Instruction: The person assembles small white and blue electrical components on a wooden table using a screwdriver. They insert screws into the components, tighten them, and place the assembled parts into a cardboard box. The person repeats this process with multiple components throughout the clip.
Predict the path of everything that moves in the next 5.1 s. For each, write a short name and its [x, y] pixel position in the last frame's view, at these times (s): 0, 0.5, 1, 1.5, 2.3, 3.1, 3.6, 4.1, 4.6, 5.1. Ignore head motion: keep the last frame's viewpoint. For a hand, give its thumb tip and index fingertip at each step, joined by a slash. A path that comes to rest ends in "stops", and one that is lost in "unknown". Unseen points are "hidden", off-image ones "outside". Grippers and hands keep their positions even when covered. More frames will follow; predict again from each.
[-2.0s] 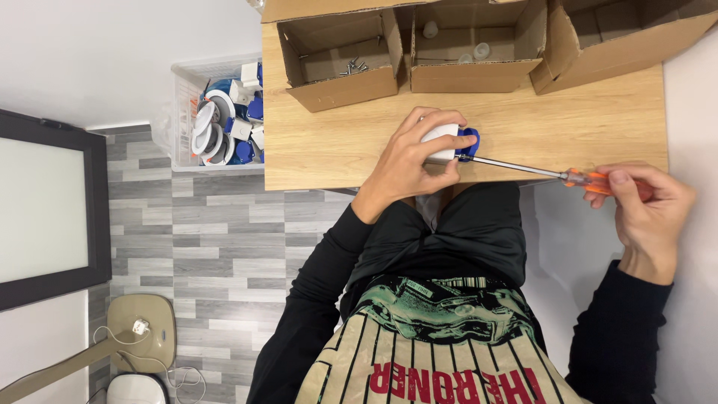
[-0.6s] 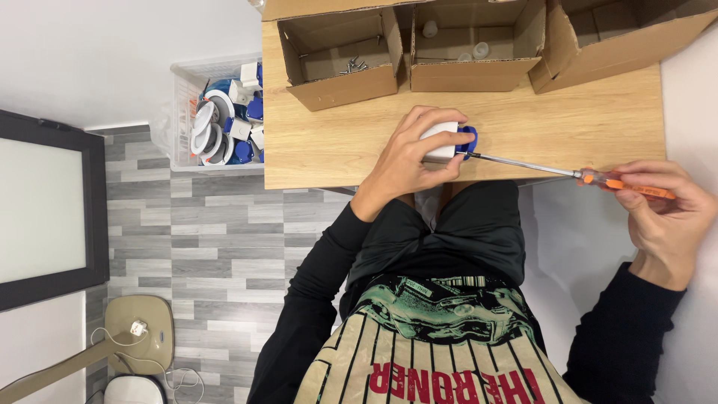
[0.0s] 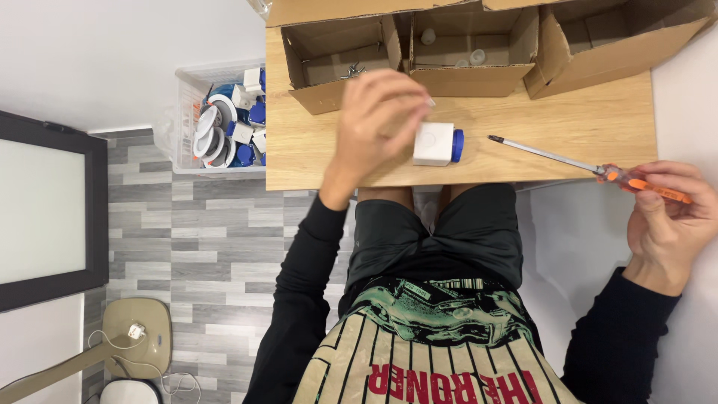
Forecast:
orange-handled screwdriver: [592, 169] [594, 161] [589, 159] [569, 171] [554, 171] stops
left hand: [430, 111]/[427, 104] [396, 89]/[382, 92] [464, 171]/[452, 129] [459, 168]/[453, 142] [459, 165]/[461, 146] stops
right hand: [644, 188]/[654, 182] [643, 185]/[654, 176] [659, 179]/[663, 170] [643, 176]/[638, 172] [627, 162]/[610, 174] [616, 160]/[591, 169] [595, 192]/[616, 178] [601, 175]/[611, 171] [604, 167]/[598, 181] [605, 174]/[594, 166]

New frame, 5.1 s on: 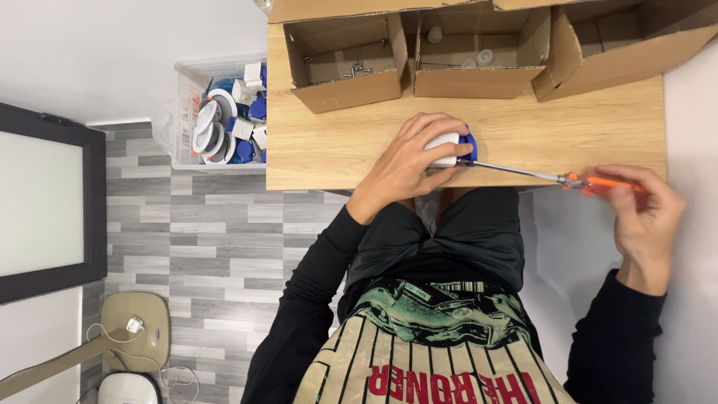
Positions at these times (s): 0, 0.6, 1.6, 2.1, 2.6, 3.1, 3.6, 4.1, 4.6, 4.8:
orange-handled screwdriver: [560, 178] [562, 180] [563, 178] [564, 176] [566, 171] [568, 169] [579, 173] [595, 165] [558, 119] [543, 116]
small silver screw: hidden hidden [459, 161] [458, 159] [459, 160] [460, 160] [468, 161] [469, 147] [354, 35] hidden
left hand: [464, 166]/[470, 150] [465, 166]/[469, 151] [454, 161]/[465, 152] [454, 160]/[465, 153] [455, 160]/[465, 154] [455, 160]/[465, 153] [463, 158]/[465, 153] [465, 150]/[463, 148] [358, 41]/[347, 47] [405, 84]/[392, 87]
right hand: [614, 181]/[603, 171] [616, 190]/[610, 172] [613, 176]/[616, 176] [622, 163]/[611, 175] [629, 151]/[611, 167] [606, 179]/[621, 179] [633, 171]/[634, 171] [664, 174]/[662, 166] [594, 125]/[603, 120] [565, 129]/[582, 114]

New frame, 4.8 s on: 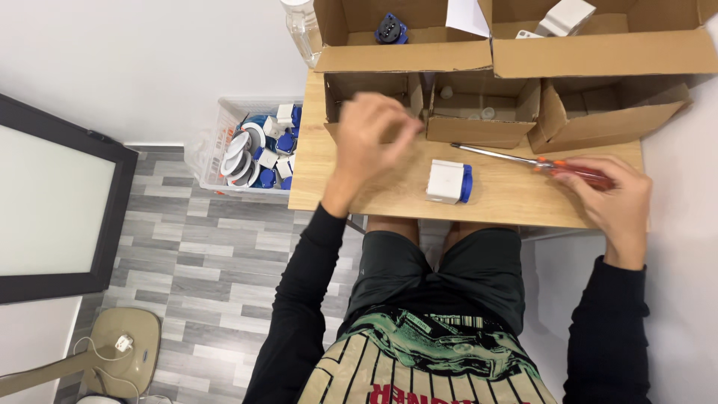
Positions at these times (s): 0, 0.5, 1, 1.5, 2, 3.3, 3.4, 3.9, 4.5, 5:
orange-handled screwdriver: [535, 163] [531, 166] [531, 165] [530, 166] [530, 163] [529, 162] [533, 161] [594, 102] outside outside
blue and black socket with hinged lid: [467, 183] [468, 183] [461, 175] [470, 182] [481, 199] [392, 77] [367, 54] outside outside outside
left hand: [420, 124]/[409, 125] [474, 210]/[479, 162] [476, 201]/[480, 158] [482, 217]/[478, 171] [492, 238]/[492, 186] [349, 86]/[386, 49] [307, 57]/[363, 24] outside outside outside
right hand: [554, 175]/[569, 164] [548, 180]/[560, 170] [549, 179]/[560, 170] [554, 169]/[567, 166] [505, 185]/[503, 173] [499, 166]/[502, 156] [505, 163]/[505, 153] [588, 101]/[584, 82] outside/[546, 36] outside

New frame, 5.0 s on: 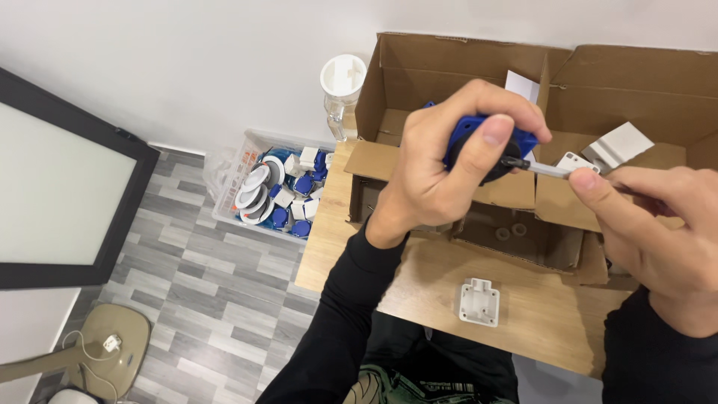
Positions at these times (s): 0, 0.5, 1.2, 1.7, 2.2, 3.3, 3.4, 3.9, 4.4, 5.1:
orange-handled screwdriver: [628, 189] [634, 191] [644, 219] [626, 211] [609, 211] [606, 197] [598, 196] [591, 225] [612, 213] [576, 364]
blue and black socket with hinged lid: [490, 146] [507, 159] [481, 173] [497, 173] [510, 155] [506, 145] [502, 142] [498, 165] [507, 168] [370, 377]
left hand: [501, 122]/[536, 129] [520, 132]/[534, 141] [483, 151]/[517, 144] [504, 146]/[538, 149] [513, 123]/[537, 136] [502, 101]/[530, 122] [498, 96]/[525, 120] [491, 141]/[518, 140] [495, 130]/[531, 141] outside/[394, 395]
right hand: [600, 172]/[575, 172] [636, 159]/[560, 166] [606, 194]/[591, 191] [591, 199]/[573, 186] [592, 180]/[550, 167] [622, 179]/[549, 171] [619, 179]/[538, 167] [552, 203]/[529, 187] [613, 184]/[557, 188] [515, 367]/[540, 322]

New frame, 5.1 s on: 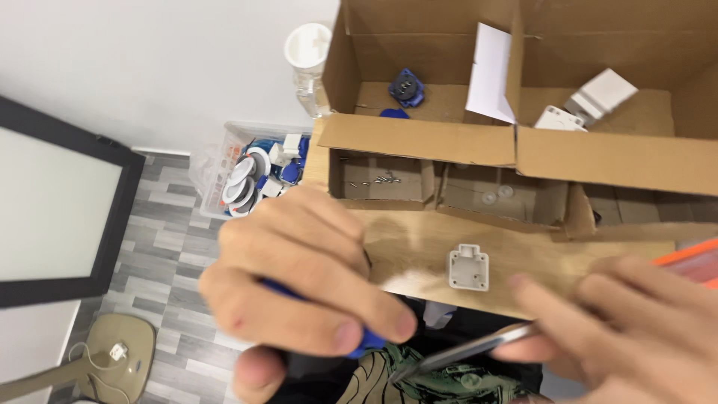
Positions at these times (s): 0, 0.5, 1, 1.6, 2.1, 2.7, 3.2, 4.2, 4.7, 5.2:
orange-handled screwdriver: [561, 318] [582, 311] [564, 308] [589, 310] [593, 310] [601, 316] [711, 151] [659, 153] [655, 152] [667, 135]
blue and black socket with hinged lid: [320, 337] [342, 328] [365, 321] [365, 312] [345, 278] [358, 221] [485, 64] [576, 116] [573, 99] [568, 105]
left hand: [254, 377]/[348, 355] [276, 356]/[367, 323] [308, 347]/[397, 313] [319, 329]/[400, 289] [265, 315]/[324, 254] [328, 290]/[303, 187] [527, 130]/outside [590, 175]/[625, 43] [595, 156]/[632, 18] [554, 96]/[629, 28]
right hand: [502, 329]/[523, 280] [597, 400]/[525, 306] outside/[501, 308] [540, 343]/[535, 301] [533, 339]/[542, 293] [536, 334]/[546, 295] [676, 139]/[697, 77] [586, 137]/[644, 61] [565, 129]/[635, 64] [603, 164]/[620, 66]

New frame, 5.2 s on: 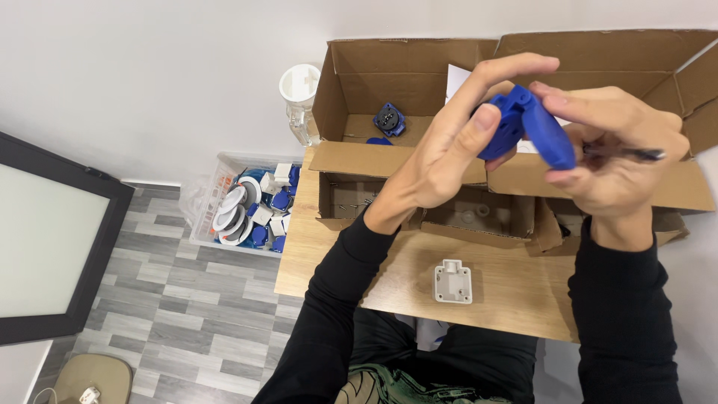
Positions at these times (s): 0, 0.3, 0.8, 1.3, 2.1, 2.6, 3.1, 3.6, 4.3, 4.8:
orange-handled screwdriver: [595, 149] [609, 139] [609, 128] [585, 162] [580, 161] [588, 159] [570, 158] [577, 160] [575, 164] [593, 160]
blue and black socket with hinged lid: [514, 126] [508, 131] [503, 145] [502, 138] [510, 129] [519, 126] [516, 113] [512, 129] [505, 115] [508, 124]
left hand: [493, 115]/[549, 66] [490, 103]/[554, 75] [492, 100]/[569, 89] [486, 95]/[550, 76] [494, 108]/[550, 66] [502, 115]/[553, 60] [511, 114]/[553, 52] [503, 107]/[547, 64] [525, 139]/[537, 58] [525, 195]/[522, 70]
right hand: [549, 174]/[554, 96] [624, 146]/[551, 101] [654, 116]/[590, 172] [494, 183]/[537, 123] [495, 178]/[535, 115] [498, 177]/[552, 107] [498, 159]/[556, 89] [494, 171]/[542, 95] [507, 164]/[547, 91] [537, 130]/[545, 96]

